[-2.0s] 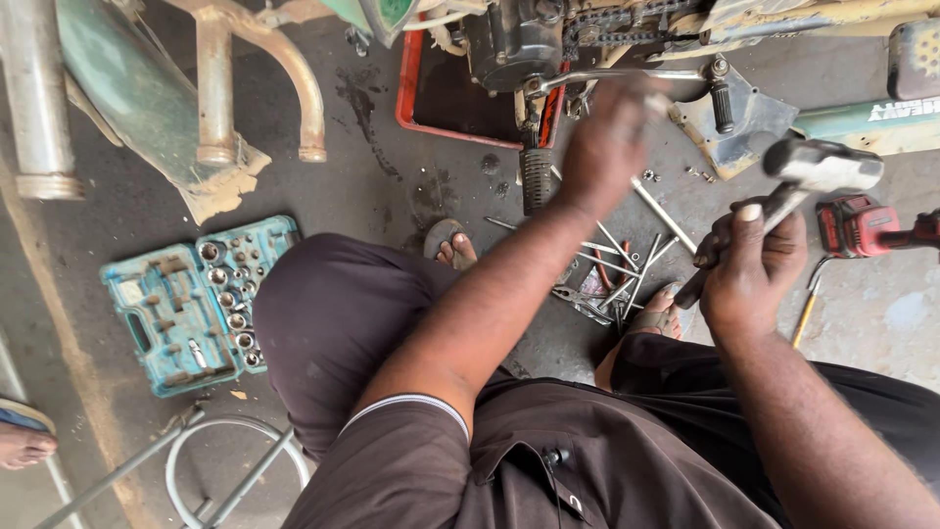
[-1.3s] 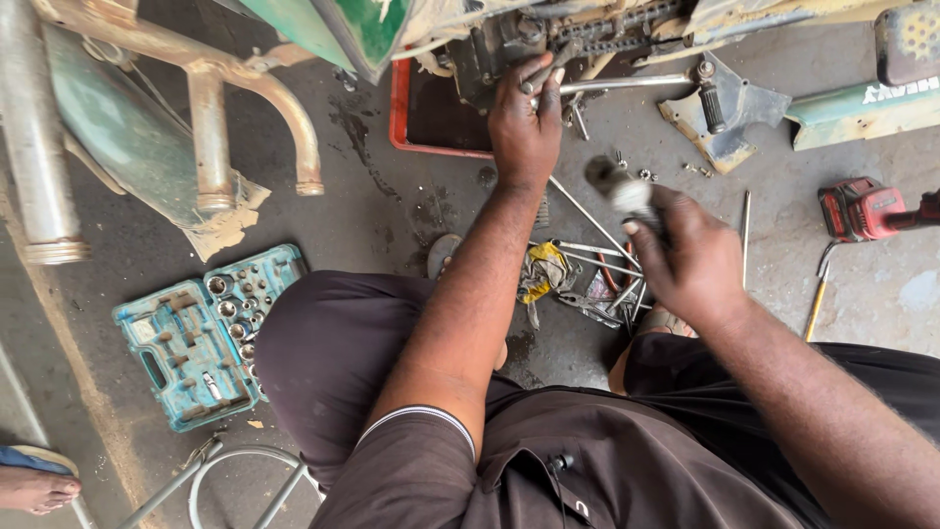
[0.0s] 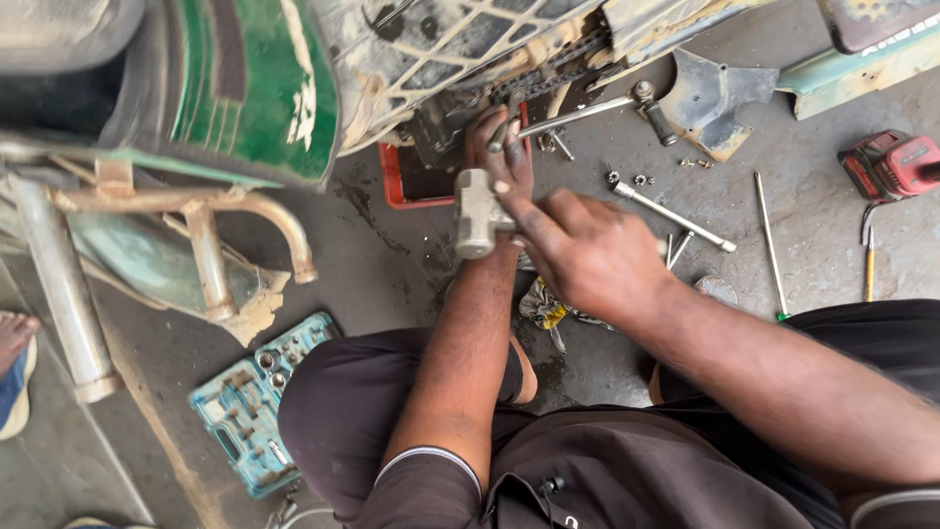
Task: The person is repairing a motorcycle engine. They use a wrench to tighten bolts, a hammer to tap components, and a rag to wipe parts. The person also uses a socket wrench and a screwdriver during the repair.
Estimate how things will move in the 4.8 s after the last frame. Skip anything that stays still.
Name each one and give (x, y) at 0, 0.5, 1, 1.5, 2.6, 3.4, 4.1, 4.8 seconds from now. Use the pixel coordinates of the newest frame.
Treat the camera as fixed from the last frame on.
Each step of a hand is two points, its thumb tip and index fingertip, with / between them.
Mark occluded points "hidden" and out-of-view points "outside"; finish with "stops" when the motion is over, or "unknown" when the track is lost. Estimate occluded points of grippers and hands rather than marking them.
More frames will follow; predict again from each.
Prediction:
small steel sledge hammer: (498, 220) (485, 221) (518, 207) (517, 227) (481, 207) (455, 240) (499, 176) (516, 168)
right hand: (525, 235)/(514, 175) (514, 252)/(497, 197) (538, 222)/(533, 163) (541, 256)/(531, 204) (511, 232)/(500, 178) (495, 273)/(469, 217) (519, 222)/(506, 155) (536, 201)/(534, 144)

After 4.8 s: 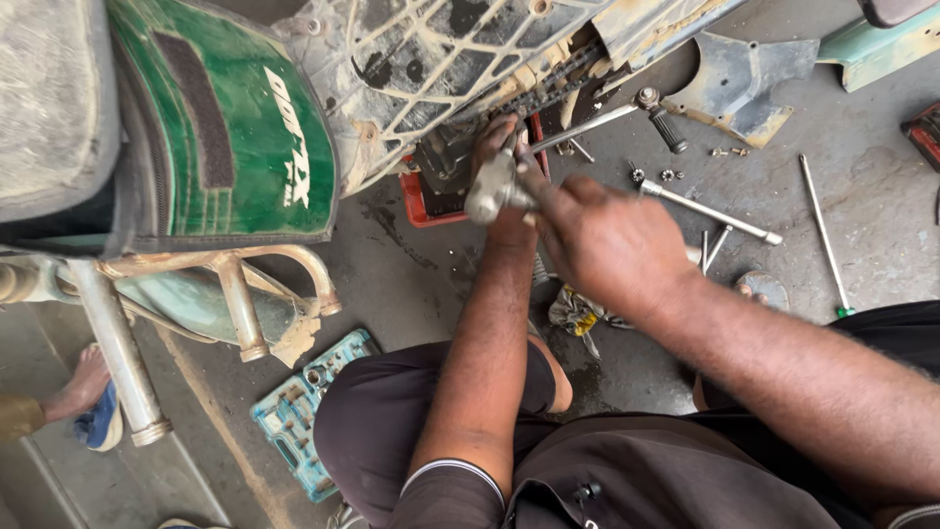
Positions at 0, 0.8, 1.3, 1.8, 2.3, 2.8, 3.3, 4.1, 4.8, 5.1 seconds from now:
small steel sledge hammer: (514, 195) (683, 96) (685, 125) (689, 89) (743, 85) (698, 116) (699, 112) (687, 120) (712, 109) (708, 111)
steel chisel: (513, 141) (583, 106) (583, 96) (581, 88) (591, 85) (585, 89) (589, 94) (585, 96) (595, 89) (591, 90)
left hand: (524, 142)/(511, 126) (600, 129)/(592, 102) (604, 103)/(582, 81) (605, 98)/(579, 71) (608, 90)/(585, 65) (606, 101)/(583, 68) (602, 104)/(585, 72) (612, 113)/(594, 73) (620, 101)/(598, 53) (618, 99)/(596, 53)
right hand: (537, 227)/(530, 169) (673, 124)/(679, 110) (677, 145)/(685, 118) (700, 121)/(701, 107) (718, 112)/(713, 99) (689, 133)/(685, 131) (699, 146)/(701, 145) (683, 134)/(681, 135) (710, 121)/(702, 123) (703, 125)/(693, 123)

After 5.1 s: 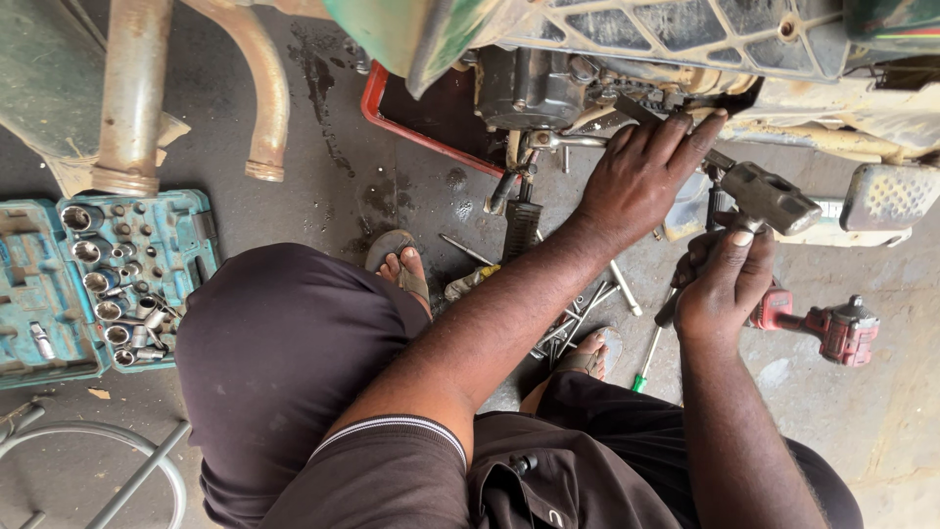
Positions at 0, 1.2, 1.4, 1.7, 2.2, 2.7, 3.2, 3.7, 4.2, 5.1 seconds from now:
small steel sledge hammer: (750, 222) (730, 233) (732, 229) (736, 225) (831, 260) (725, 233) (704, 230) (725, 228) (802, 322) (734, 245)
steel chisel: (673, 132) (673, 135) (672, 135) (673, 135) (671, 133) (659, 146) (587, 109) (646, 139) (661, 130) (663, 135)
left hand: (679, 156)/(715, 109) (669, 152)/(727, 108) (673, 159)/(729, 109) (674, 156)/(733, 107) (665, 150)/(727, 108) (639, 161)/(685, 131) (593, 119)/(609, 98) (637, 154)/(668, 120) (671, 142)/(675, 112) (677, 152)/(687, 121)
right hand: (744, 230)/(726, 221) (733, 240)/(701, 238) (731, 238)/(701, 235) (736, 236)/(703, 233) (827, 245)/(780, 233) (725, 241)/(696, 243) (689, 241)/(677, 245) (713, 246)/(706, 235) (763, 268)/(733, 255) (726, 254)/(715, 247)

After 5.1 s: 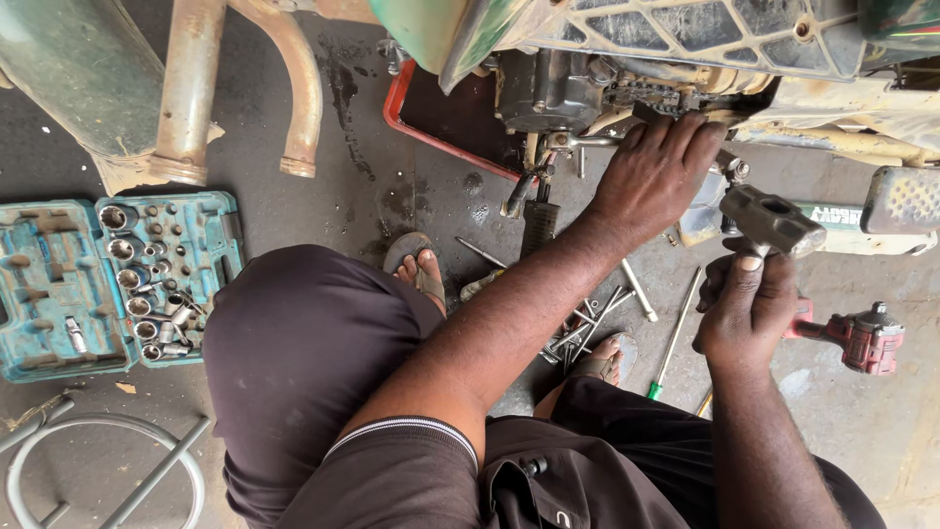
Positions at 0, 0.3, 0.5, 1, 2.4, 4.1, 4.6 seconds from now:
small steel sledge hammer: (758, 244) (756, 240) (761, 236) (760, 271) (807, 253) hidden hidden
steel chisel: (684, 137) (688, 135) (689, 136) (686, 133) (663, 141) (576, 205) (564, 196)
left hand: (698, 154)/(709, 123) (703, 155)/(715, 121) (706, 151)/(718, 120) (696, 145)/(711, 120) (683, 149)/(688, 136) (593, 236)/(617, 206) (597, 230)/(619, 211)
right hand: (750, 253)/(738, 246) (748, 248)/(738, 240) (751, 246)/(747, 227) (811, 254)/(774, 238) (811, 258)/(768, 259) unknown

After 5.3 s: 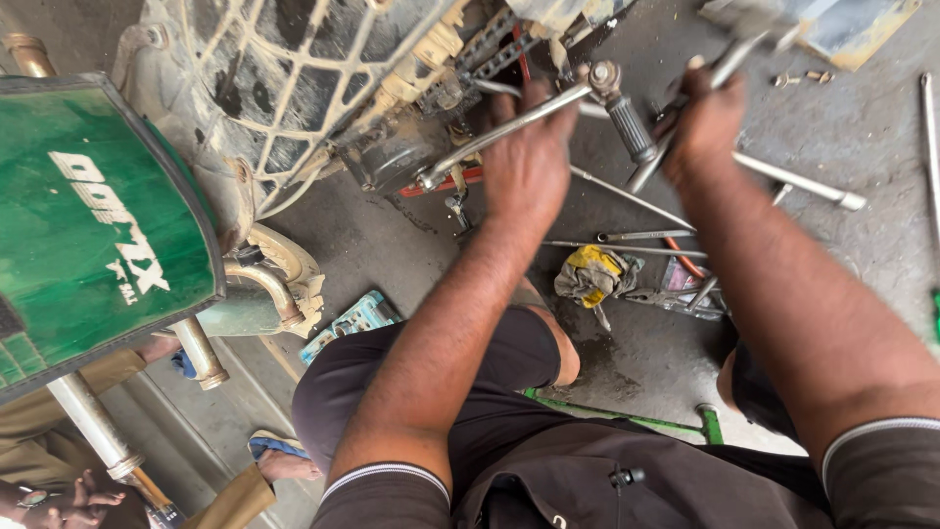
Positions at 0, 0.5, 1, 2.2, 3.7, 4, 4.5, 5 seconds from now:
small steel sledge hammer: (717, 79) (612, 102) (611, 96) (672, 152) (628, 112) (710, 91) (687, 109) (672, 93)
steel chisel: (536, 97) (518, 96) (522, 91) (517, 90) (541, 58) (537, 56) (544, 73) (537, 74)
left hand: (547, 133)/(580, 79) (542, 129)/(560, 78) (544, 93)/(559, 96) (547, 81)/(565, 85) (537, 68)/(556, 66) (523, 65)/(546, 61) (536, 73)/(554, 62) (527, 75)/(545, 62)
right hand: (696, 49)/(705, 52) (585, 102)/(582, 105) (587, 98)/(584, 101) (640, 154)/(651, 139) (633, 132)/(645, 103) (672, 115)/(681, 94) (656, 131)/(664, 112) (638, 96)/(639, 85)

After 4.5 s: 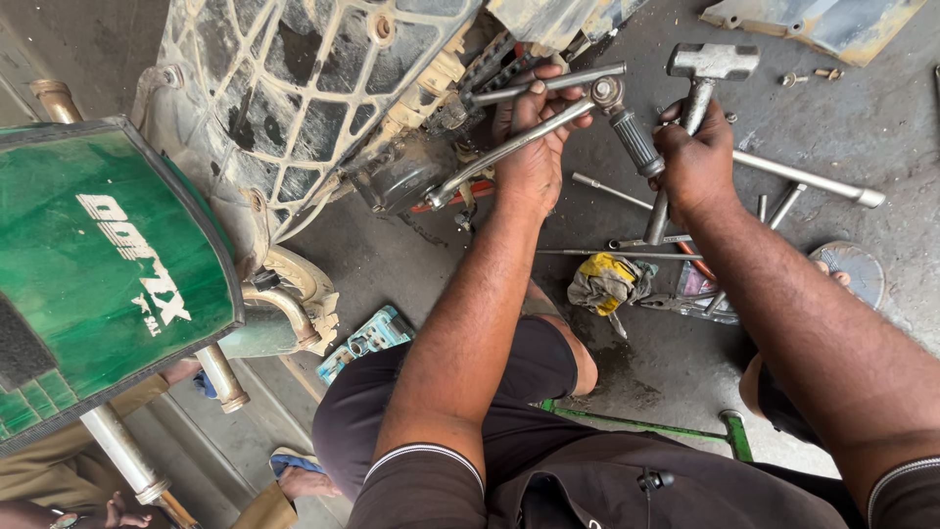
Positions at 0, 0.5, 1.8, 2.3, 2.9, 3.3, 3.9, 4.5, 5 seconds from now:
small steel sledge hammer: (695, 110) (679, 95) (723, 85) (696, 102) (700, 101) (688, 100) (723, 83) (806, 46) (768, 57)
right hand: (664, 133)/(671, 114) (644, 101)/(644, 90) (679, 94)/(689, 79) (667, 124)/(672, 100) (670, 117)/(679, 102) (661, 113)/(668, 87) (688, 107)/(699, 89) (763, 54)/(779, 33) (699, 79)/(708, 52)

